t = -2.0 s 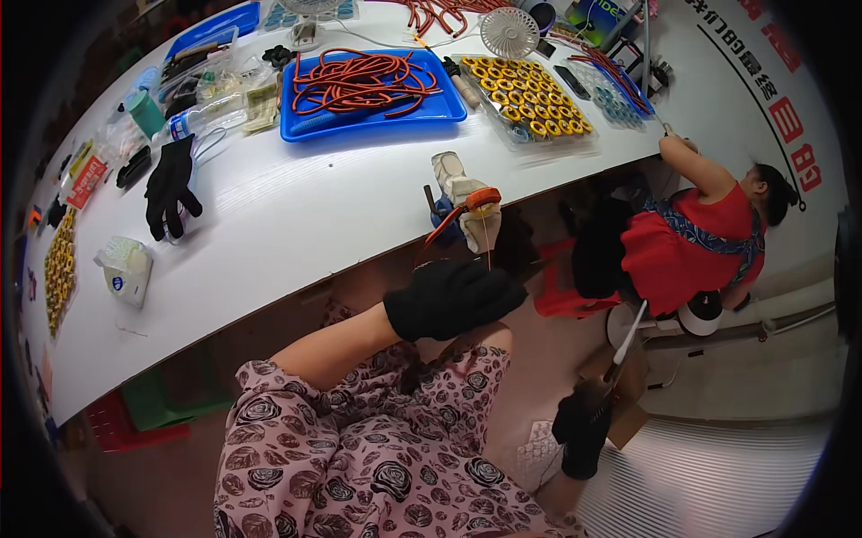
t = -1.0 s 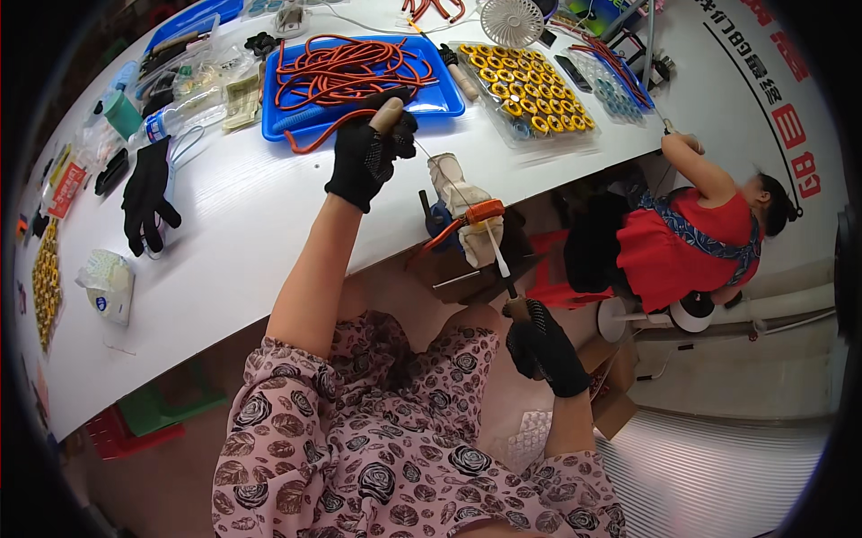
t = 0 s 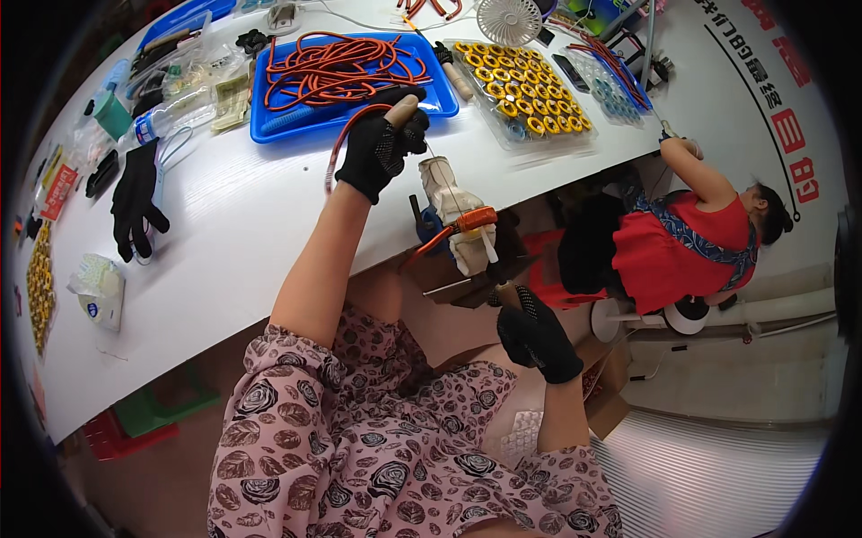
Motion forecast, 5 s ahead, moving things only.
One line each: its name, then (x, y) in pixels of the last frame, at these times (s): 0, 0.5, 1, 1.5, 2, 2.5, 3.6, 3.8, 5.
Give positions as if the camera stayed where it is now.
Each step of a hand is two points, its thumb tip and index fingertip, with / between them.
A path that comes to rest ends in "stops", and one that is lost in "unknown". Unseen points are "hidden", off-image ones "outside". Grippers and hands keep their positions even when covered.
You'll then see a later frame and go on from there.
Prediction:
hook tool with white shaft and wooden handle: (498, 273) (507, 284) (499, 309) (504, 286) (504, 300) (499, 267) (508, 303) (511, 300) (506, 417)
coiled copper wire strand: (357, 117) (312, 226) (333, 166) (382, 128) (390, 126) (391, 127) (367, 145) (354, 140) (470, 281)
left hand: (413, 99)/(422, 93) (456, 165)/(470, 130) (397, 102)/(408, 81) (445, 104)/(454, 102) (459, 112)/(463, 119) (457, 113)/(462, 116) (425, 74)/(441, 58) (418, 97)/(428, 97) (408, 204)/(417, 172)
right hand: (505, 312)/(494, 298) (512, 322)/(503, 308) (502, 348)/(493, 335) (510, 322)/(500, 311) (511, 340)/(503, 329) (505, 309)/(498, 294) (514, 346)/(503, 339) (512, 341)/(503, 334) (512, 441)/(513, 428)

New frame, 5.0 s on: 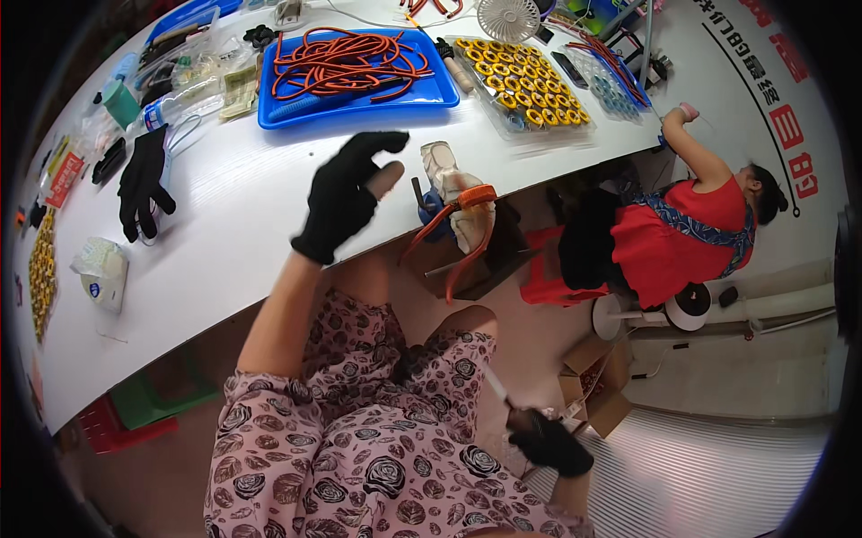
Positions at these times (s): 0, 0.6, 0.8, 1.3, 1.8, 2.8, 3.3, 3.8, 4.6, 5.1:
hook tool with white shaft and wooden handle: (509, 403) (530, 325) (508, 341) (484, 359) (516, 405) (525, 367) (513, 277) (524, 345) (556, 336) (510, 243)
coiled copper wire strand: (471, 256) (495, 254) (475, 275) (456, 314) (489, 338) (295, 109) (375, 94) (489, 203) (326, 101) (395, 93)
left hand: (410, 180)/(419, 149) (492, 301)/(490, 284) (483, 328)/(474, 322) (462, 332)/(459, 317) (448, 296)/(462, 275) (341, 88)/(355, 86) (441, 83)/(446, 86) (425, 121)/(436, 118) (361, 94)/(372, 87) (460, 92)/(461, 101)
right hand: (516, 428)/(517, 415) (516, 358)/(511, 355) (505, 378)/(497, 363) (475, 394)/(480, 377) (506, 435)/(514, 423) (507, 401)/(513, 390) (504, 315)/(508, 305) (512, 385)/(511, 371) (523, 365)/(532, 358) (511, 286)/(517, 273)

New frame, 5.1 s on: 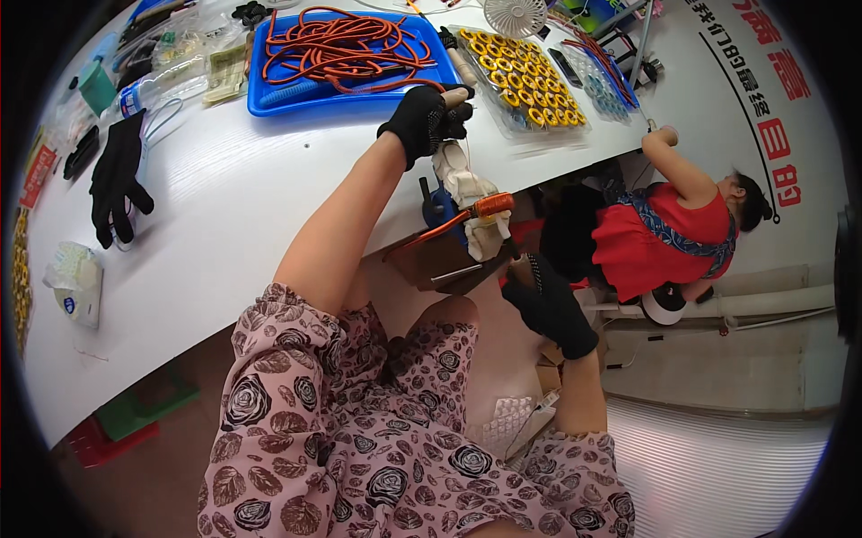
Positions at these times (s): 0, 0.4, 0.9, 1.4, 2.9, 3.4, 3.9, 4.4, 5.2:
hook tool with white shaft and wooden handle: (510, 247) (506, 238) (523, 399) (594, 339) (617, 368) (530, 308) (520, 302) (521, 297) (527, 292)
coiled copper wire strand: (397, 85) (412, 75) (511, 325) (400, 300) (509, 339) (350, 115) (411, 259) (369, 83) (353, 182)
left hand: (468, 90)/(467, 99) (466, 89)/(462, 98) (477, 282)/(514, 262) (434, 221)/(439, 180) (470, 306)/(506, 285) (421, 84)/(430, 84) (476, 133)/(481, 100) (438, 89)/(444, 93) (464, 88)/(476, 80)
right hand: (512, 291)/(516, 277) (513, 279)/(518, 251) (508, 428)/(512, 422) (566, 365)/(569, 360) (583, 387)/(579, 381) (513, 345)/(522, 337) (506, 338)/(513, 334) (509, 332)/(516, 325) (512, 326)/(519, 320)

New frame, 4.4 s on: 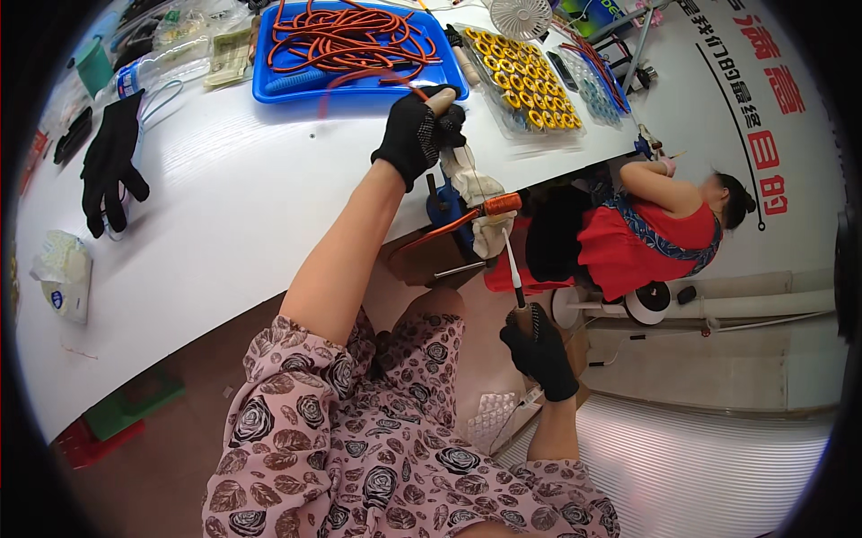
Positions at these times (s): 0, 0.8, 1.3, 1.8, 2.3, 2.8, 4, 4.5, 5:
hook tool with white shaft and wooden handle: (520, 296) (527, 291) (528, 294) (520, 267) (528, 279) (526, 282) (583, 385) (549, 325) (518, 242)
coiled copper wire strand: (384, 77) (379, 176) (392, 72) (382, 69) (458, 185) (393, 88) (563, 350) (283, 102) (419, 67)
left hand: (453, 89)/(458, 93) (498, 94)/(506, 86) (464, 86)/(467, 94) (461, 79)/(463, 96) (523, 74)/(529, 69) (459, 87)/(459, 94) (504, 297)/(533, 280) (376, 85)/(387, 88) (469, 85)/(464, 92)
right hand: (508, 329)/(514, 323) (512, 324)/(517, 318) (514, 326)/(521, 321) (513, 301)/(518, 291) (516, 313)/(522, 308) (516, 317)/(521, 310) (567, 403)/(558, 402) (526, 358)/(535, 348) (514, 278)/(517, 254)

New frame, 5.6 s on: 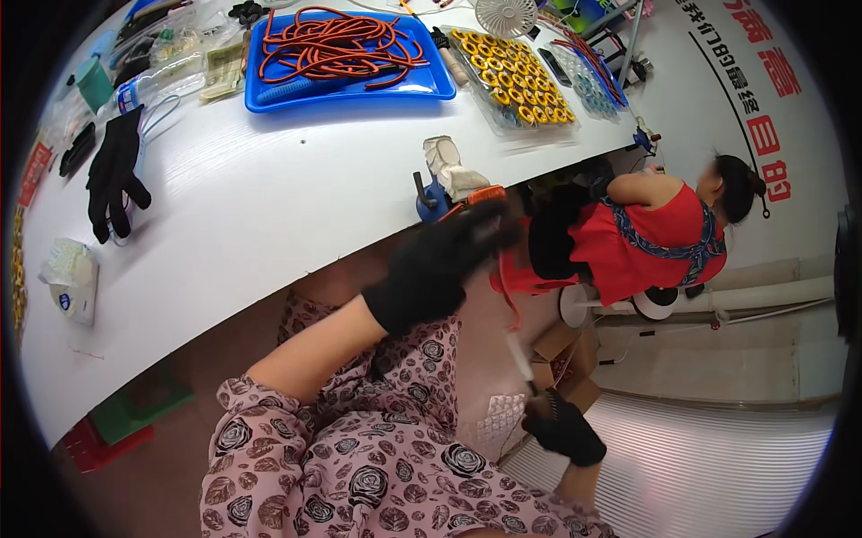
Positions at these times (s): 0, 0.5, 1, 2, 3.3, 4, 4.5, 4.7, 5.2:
hook tool with white shaft and wooden handle: (531, 386) (597, 312) (508, 235) (543, 302) (544, 304) (533, 389) (567, 313) (511, 277) (511, 326)
coiled copper wire strand: (509, 296) (341, 224) (428, 66) (330, 164) (368, 188) (518, 282) (325, 171) (398, 74) (482, 225)
left hand: (479, 253)/(508, 217) (372, 132)/(388, 124) (469, 88)/(471, 97) (402, 100)/(413, 94) (401, 99)/(409, 90) (481, 246)/(502, 209) (391, 84)/(397, 75) (442, 80)/(442, 84) (413, 120)/(408, 109)
right hand: (526, 414)/(535, 395) (564, 348)/(577, 334) (504, 275)/(509, 252) (533, 343)/(538, 330) (526, 345)/(530, 331) (521, 423)/(526, 407) (548, 345)/(563, 327) (505, 318)/(512, 297) (502, 375)/(511, 350)

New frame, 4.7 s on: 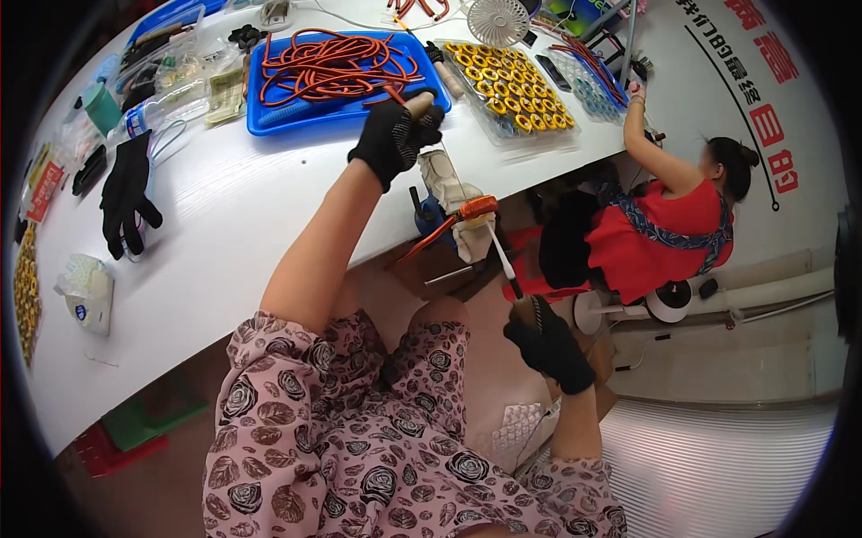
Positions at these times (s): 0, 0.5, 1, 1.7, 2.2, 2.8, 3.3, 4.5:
hook tool with white shaft and wooden handle: (516, 286) (518, 336) (569, 333) (499, 262) (536, 419) (510, 291) (496, 269) (496, 260)
coiled copper wire strand: (393, 93) (487, 236) (367, 225) (418, 100) (514, 331) (338, 65) (392, 86) (442, 84)
left hand: (436, 96)/(437, 100) (409, 137)/(405, 126) (437, 147)/(429, 116) (461, 126)/(463, 125) (487, 277)/(504, 255) (385, 61)/(384, 72) (437, 98)/(439, 109) (455, 117)/(456, 121)
right hand: (509, 327)/(517, 306) (509, 385)/(518, 360) (549, 361)/(566, 351) (497, 306)/(501, 281) (529, 435)/(530, 440) (505, 329)/(513, 315) (495, 325)/(499, 296) (493, 312)/(495, 285)

